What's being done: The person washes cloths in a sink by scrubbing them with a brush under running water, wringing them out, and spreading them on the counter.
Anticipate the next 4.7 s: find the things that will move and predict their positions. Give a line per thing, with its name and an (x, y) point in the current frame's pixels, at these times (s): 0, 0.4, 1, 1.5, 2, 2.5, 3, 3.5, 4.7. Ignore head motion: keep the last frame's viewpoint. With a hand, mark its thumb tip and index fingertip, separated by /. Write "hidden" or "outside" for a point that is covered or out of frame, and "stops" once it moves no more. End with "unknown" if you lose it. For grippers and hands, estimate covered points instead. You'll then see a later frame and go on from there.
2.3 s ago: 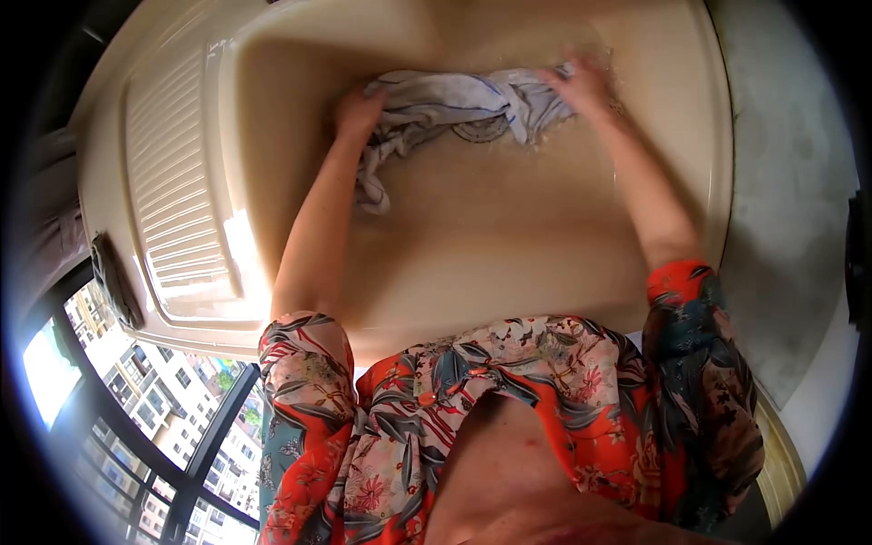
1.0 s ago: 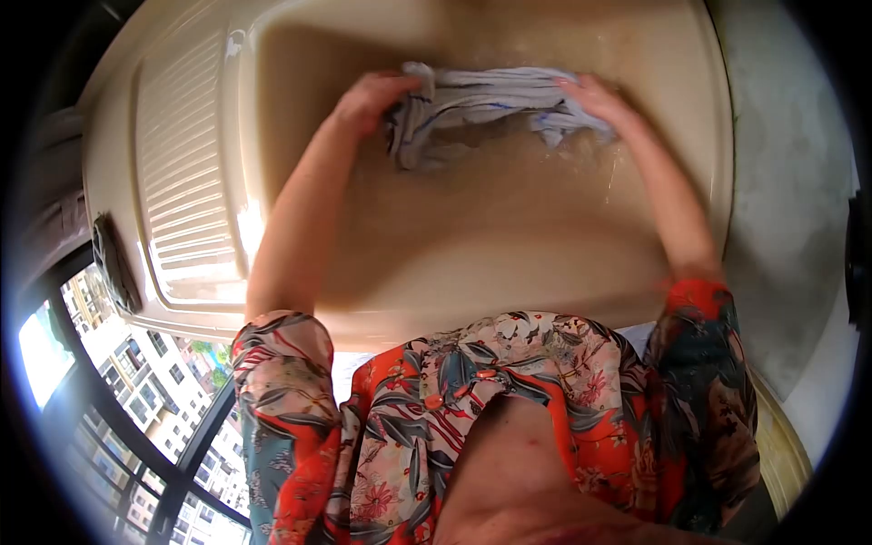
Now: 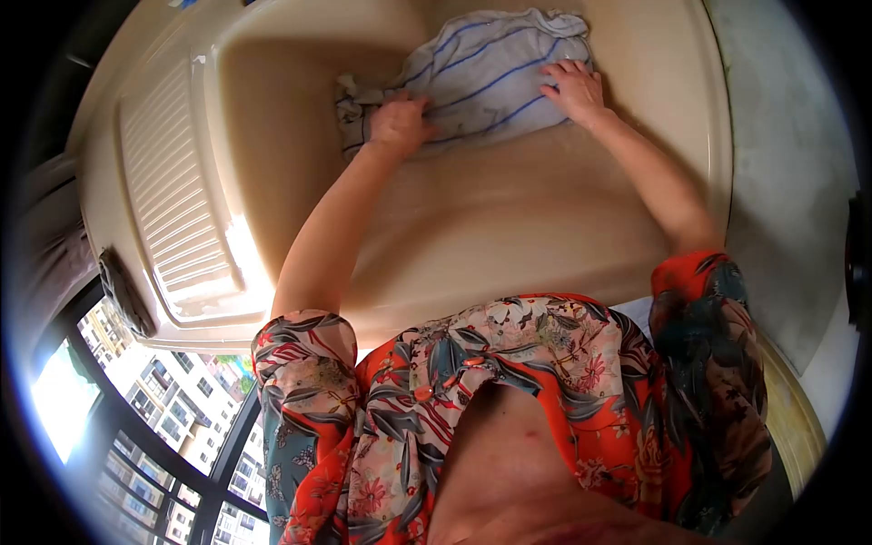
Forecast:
white cloth with blue stripes: (484, 82) (480, 89) (471, 69) (469, 126) (478, 80) (483, 84) (476, 78) (492, 54) (466, 81)
white scrub brush with blue bristles: hidden hidden outside outside outside outside outside (393, 91) (467, 49)
left hand: (422, 122)/(422, 111) (397, 86)/(398, 83) (412, 73)/(438, 76) (453, 79)/(467, 87) (418, 106)/(415, 93) outside (197, 14)/(182, 7) (365, 91)/(367, 55) (429, 113)/(429, 103)
right hand: (548, 84)/(549, 71) (555, 41)/(558, 41) (414, 104)/(428, 92) (462, 66)/(470, 69) (524, 68)/(529, 41) (541, 77)/(534, 54) (534, 60)/(530, 53) (413, 114)/(399, 43) (476, 77)/(471, 44)

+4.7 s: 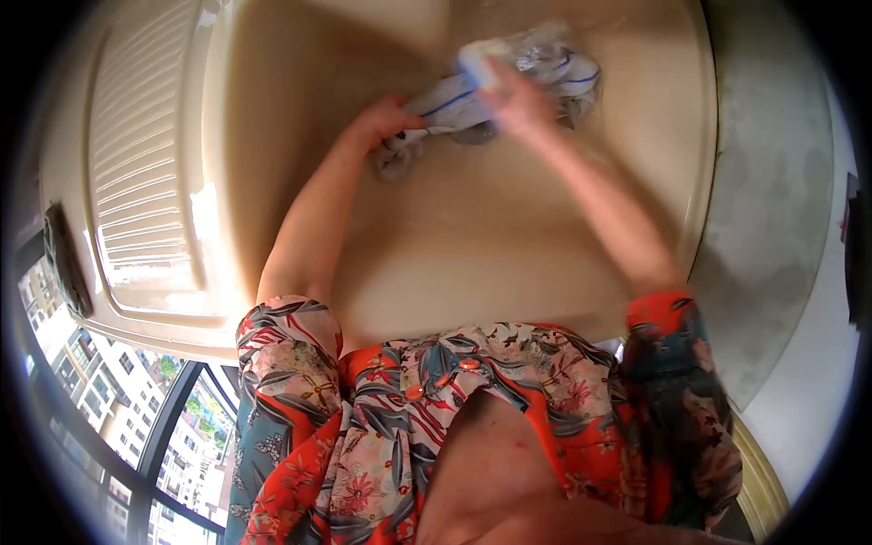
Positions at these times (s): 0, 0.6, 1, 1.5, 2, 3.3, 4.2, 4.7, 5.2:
white cloth with blue stripes: (463, 98) (511, 90) (472, 102) (474, 105) (477, 105) (488, 119) (468, 84) (478, 69) (491, 95)
white scrub brush with blue bristles: (485, 71) (425, 102) (543, 65) (572, 84) (559, 96) (569, 124) (550, 113) (584, 78) (420, 92)
left hand: (421, 122)/(421, 111) (408, 130)/(412, 118) (400, 115)/(404, 106) (407, 121)/(410, 111) (402, 124)/(405, 109) (398, 128)/(391, 107) (390, 37)/(385, 36) (366, 117)/(383, 100) (393, 130)/(390, 118)
right hand: (481, 99)/(485, 66) (443, 125)/(440, 86) (525, 87)/(537, 58) (555, 98)/(563, 73) (551, 113)/(554, 84) (557, 125)/(572, 102) (548, 124)/(570, 92) (581, 91)/(602, 61) (421, 116)/(419, 78)

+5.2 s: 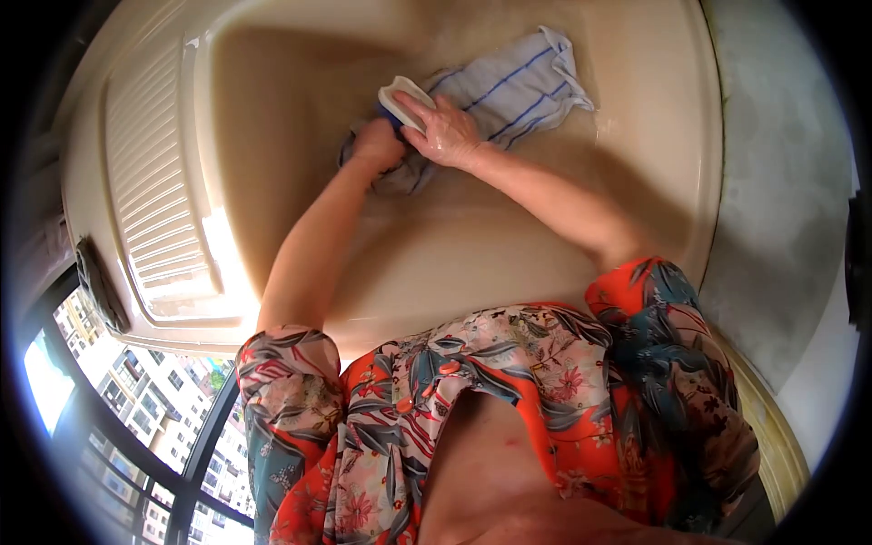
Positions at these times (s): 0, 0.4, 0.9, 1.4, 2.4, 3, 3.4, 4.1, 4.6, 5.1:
white cloth with blue stripes: (493, 95) (467, 99) (475, 98) (428, 151) (466, 109) (463, 136) (489, 100) (466, 124) (484, 80) (455, 99)
white scrub brush with blue bristles: (407, 105) (529, 50) (549, 56) (535, 165) (519, 57) (493, 102) (424, 136) (494, 91) (470, 113) (502, 87)
left hand: (399, 145)/(395, 133) (386, 148)/(393, 131) (373, 197)/(390, 173) (464, 80)/(476, 76) (391, 213)/(388, 201) (419, 178)/(424, 157) (408, 177)/(416, 160) (417, 171)/(420, 157) (399, 160)/(405, 149) (417, 169)/(416, 164)
right hand: (417, 128)/(407, 90) (510, 73)/(516, 40) (546, 74)/(550, 42) (531, 177)/(539, 140) (524, 74)/(527, 49) (507, 123)/(498, 89) (440, 151)/(432, 114) (499, 111)/(488, 79) (481, 130)/(465, 98) (498, 96)/(493, 65)

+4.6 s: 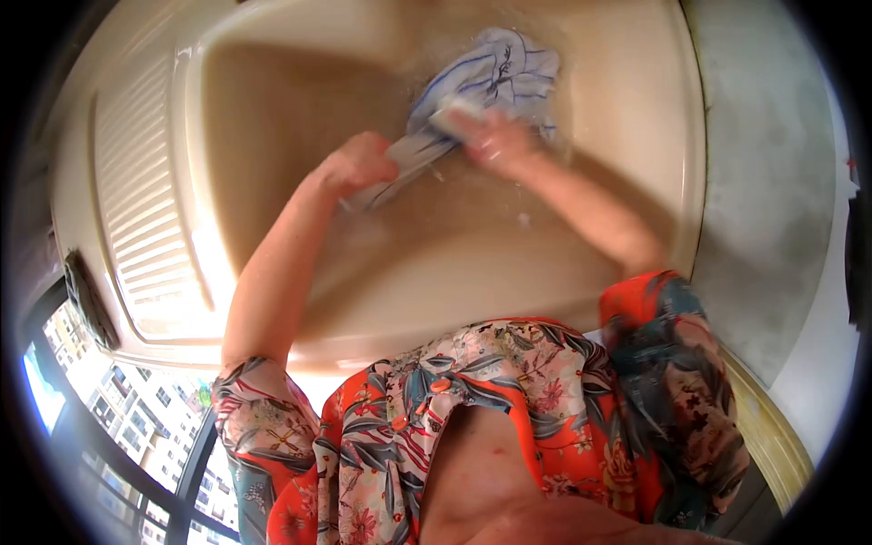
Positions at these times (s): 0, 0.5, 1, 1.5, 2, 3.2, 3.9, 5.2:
white cloth with blue stripes: (477, 84) (447, 103) (452, 121) (467, 102) (413, 134) (479, 89) (443, 117) (445, 112)
white scrub brush with blue bristles: (461, 117) (491, 92) outside (202, 13) stops
left hand: (391, 166)/(397, 154) (409, 175)/(407, 169) (424, 162)/(428, 151) (383, 141)/(392, 127) (380, 106)/(406, 88) (430, 96)/(417, 79) (427, 98)/(440, 105) (415, 67)/(456, 85)
right hand: (473, 135)/(457, 102) (491, 100)/(486, 69) outside (502, 82)/(510, 59) (402, 127)/(407, 101) (539, 94)/(541, 59) (444, 124)/(450, 106) (464, 123)/(433, 110)

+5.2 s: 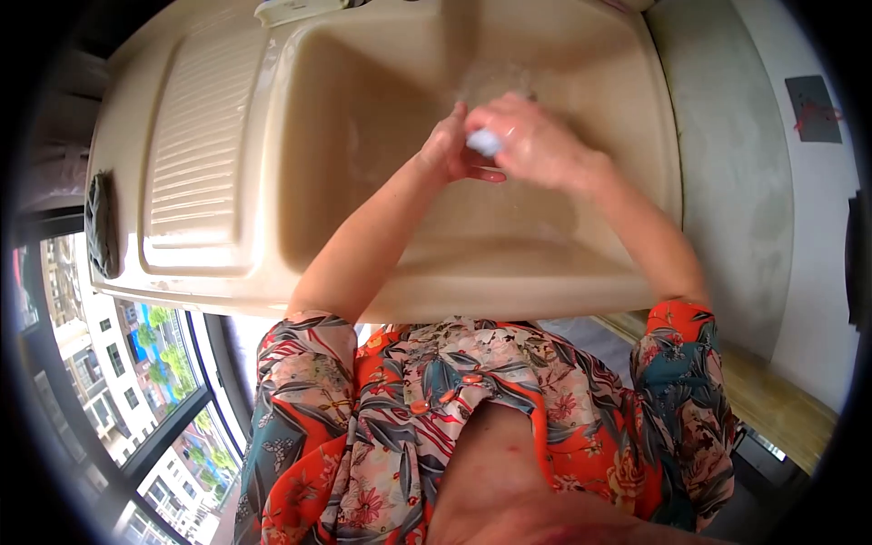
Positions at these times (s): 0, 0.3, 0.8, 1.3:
white cloth with blue stripes: (484, 142) (448, 168) (472, 117) (485, 103)
left hand: (462, 105)/(491, 128) (439, 108)/(471, 118) (452, 97)/(468, 89) (455, 90)/(479, 91)
right hand: (502, 146)/(480, 131) (457, 254)/(434, 256) (473, 86)/(452, 87) (503, 44)/(473, 45)

